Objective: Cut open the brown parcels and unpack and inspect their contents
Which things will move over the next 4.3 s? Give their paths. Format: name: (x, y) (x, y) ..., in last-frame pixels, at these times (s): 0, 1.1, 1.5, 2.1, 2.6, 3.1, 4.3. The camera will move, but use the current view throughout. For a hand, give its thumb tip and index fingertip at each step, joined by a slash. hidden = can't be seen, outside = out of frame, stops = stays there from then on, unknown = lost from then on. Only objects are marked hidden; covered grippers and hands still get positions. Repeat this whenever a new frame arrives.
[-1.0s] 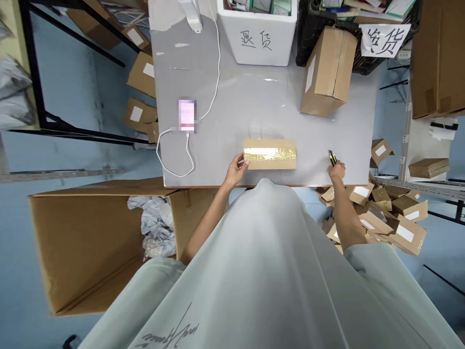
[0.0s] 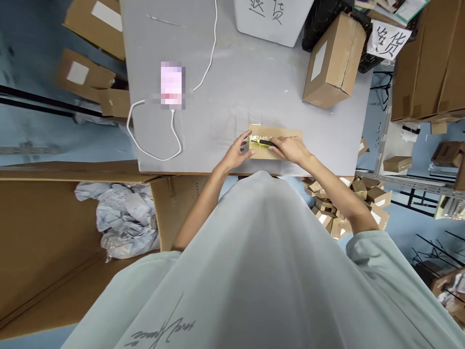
yellow and black utility knife: (266, 142) (260, 137) (289, 140) (316, 144) (325, 151) stops
left hand: (255, 153)/(250, 131) (255, 152)/(251, 131) (254, 150)/(248, 130) (258, 151)/(249, 131) (276, 148)/(283, 130) (279, 146)/(281, 130) (283, 148)/(280, 132)
right hand: (270, 148)/(271, 143) (264, 142)/(265, 140) (290, 143)/(287, 144) (309, 147)/(304, 145) (315, 155)/(306, 155) (307, 153)/(297, 155) (308, 152)/(296, 148)

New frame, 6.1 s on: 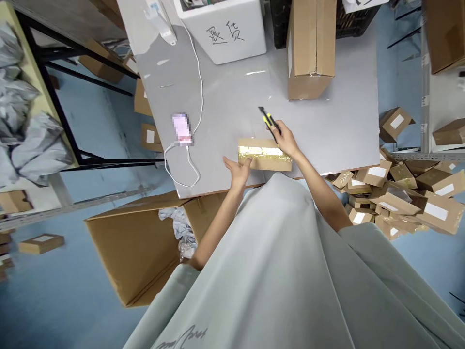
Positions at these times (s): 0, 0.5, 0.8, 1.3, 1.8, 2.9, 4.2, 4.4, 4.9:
brown parcel with yellow tape: (264, 155) (265, 155) (257, 149) (254, 147) (255, 149) (256, 154) (262, 162) (263, 158) (258, 157)
yellow and black utility knife: (270, 121) (308, 158) (305, 140) (311, 139) (308, 134) (317, 147) (278, 163) stops
left hand: (256, 159)/(241, 140) (276, 154)/(278, 140) (267, 147)/(262, 134) (264, 143)/(260, 132) (266, 145)/(261, 134) (268, 148)/(265, 139) (249, 155)/(247, 143) (245, 146)/(250, 135) (226, 147)/(231, 141)
right hand: (266, 126)/(267, 127) (295, 158)/(293, 161) (286, 146)/(284, 150) (287, 148)/(284, 151) (285, 143)/(282, 147) (293, 158)/(290, 160) (283, 169)/(281, 170) (286, 168)/(280, 162) (276, 169)/(280, 162)

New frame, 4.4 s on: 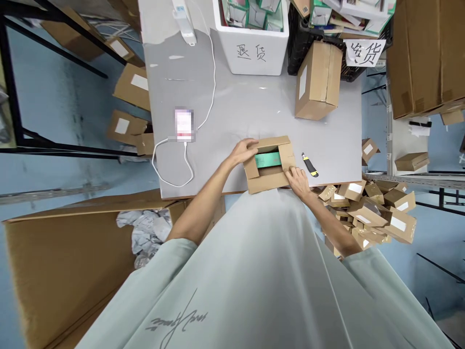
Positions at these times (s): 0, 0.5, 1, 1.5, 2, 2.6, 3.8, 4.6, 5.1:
brown parcel with yellow tape: (269, 165) (267, 163) (269, 159) (269, 150) (270, 151) (268, 145) (275, 146) (343, 148) (344, 146)
green and pink product box: (268, 160) (268, 160) (268, 160) (268, 160) (269, 153) (286, 142) (234, 147) (275, 146) (308, 143)
left hand: (254, 152)/(259, 143) (238, 150)/(243, 145) (261, 184)/(255, 178) (256, 168)/(253, 169) (258, 172)/(257, 168) (269, 162)/(255, 143) (237, 159)/(232, 152) (258, 152)/(254, 148) (272, 157)/(256, 146)
right hand: (290, 176)/(284, 170) (283, 176)/(285, 170) (295, 161)/(296, 147) (287, 165)/(289, 156) (277, 152)/(277, 148) (282, 161)/(286, 147) (299, 151)/(307, 148) (354, 163)/(344, 167) (290, 165)/(299, 145)

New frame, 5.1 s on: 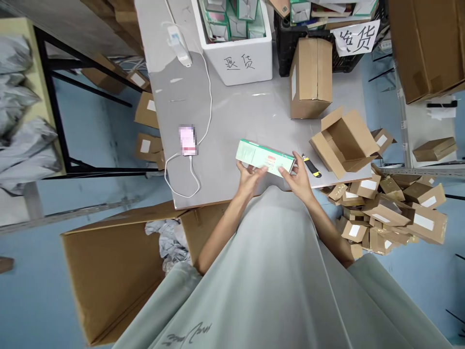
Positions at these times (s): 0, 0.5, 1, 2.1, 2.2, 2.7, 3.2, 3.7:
left hand: (261, 165)/(247, 154) (247, 175)/(249, 163) (270, 185)/(254, 162) (257, 185)/(255, 173) (257, 186)/(259, 175) (267, 184)/(253, 172) (261, 187)/(257, 173) (262, 187)/(250, 169)
right hand: (278, 171)/(291, 149) (290, 158)/(296, 134) (262, 166)/(273, 148) (268, 166)/(274, 144) (268, 167)/(272, 146) (263, 166)/(277, 146) (270, 167)/(274, 147) (264, 170)/(271, 155)

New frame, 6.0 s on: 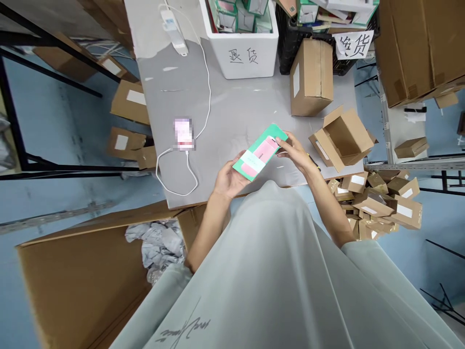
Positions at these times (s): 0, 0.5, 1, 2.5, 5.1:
brown parcel with yellow tape: (342, 139) (342, 139) (342, 139) (342, 139) (385, 175)
green and pink product box: (260, 152) (254, 155) (277, 151) outside hidden
left hand: (242, 159)/(251, 155) (239, 164)/(256, 167) (261, 161)/(266, 156) unknown
right hand: (274, 137)/(275, 136) (269, 145)/(272, 136) (283, 154)/(286, 143) outside (385, 195)/(380, 194)

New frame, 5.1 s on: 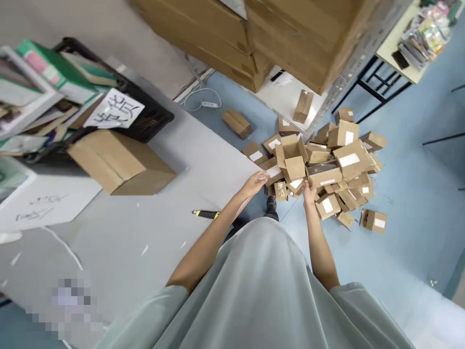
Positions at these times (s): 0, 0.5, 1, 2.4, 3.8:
brown parcel with clear tape and white label: (122, 163) (122, 163) (118, 158) (147, 244) (150, 255)
left hand: (269, 181)/(268, 173) (166, 235)/(173, 227) (121, 270)/(127, 259) (108, 296)/(107, 285) (83, 318)/(99, 300)
right hand: (306, 180)/(308, 177) (203, 183)/(207, 174) (102, 195)/(114, 161) (147, 270)/(162, 235) (125, 256)/(147, 236)

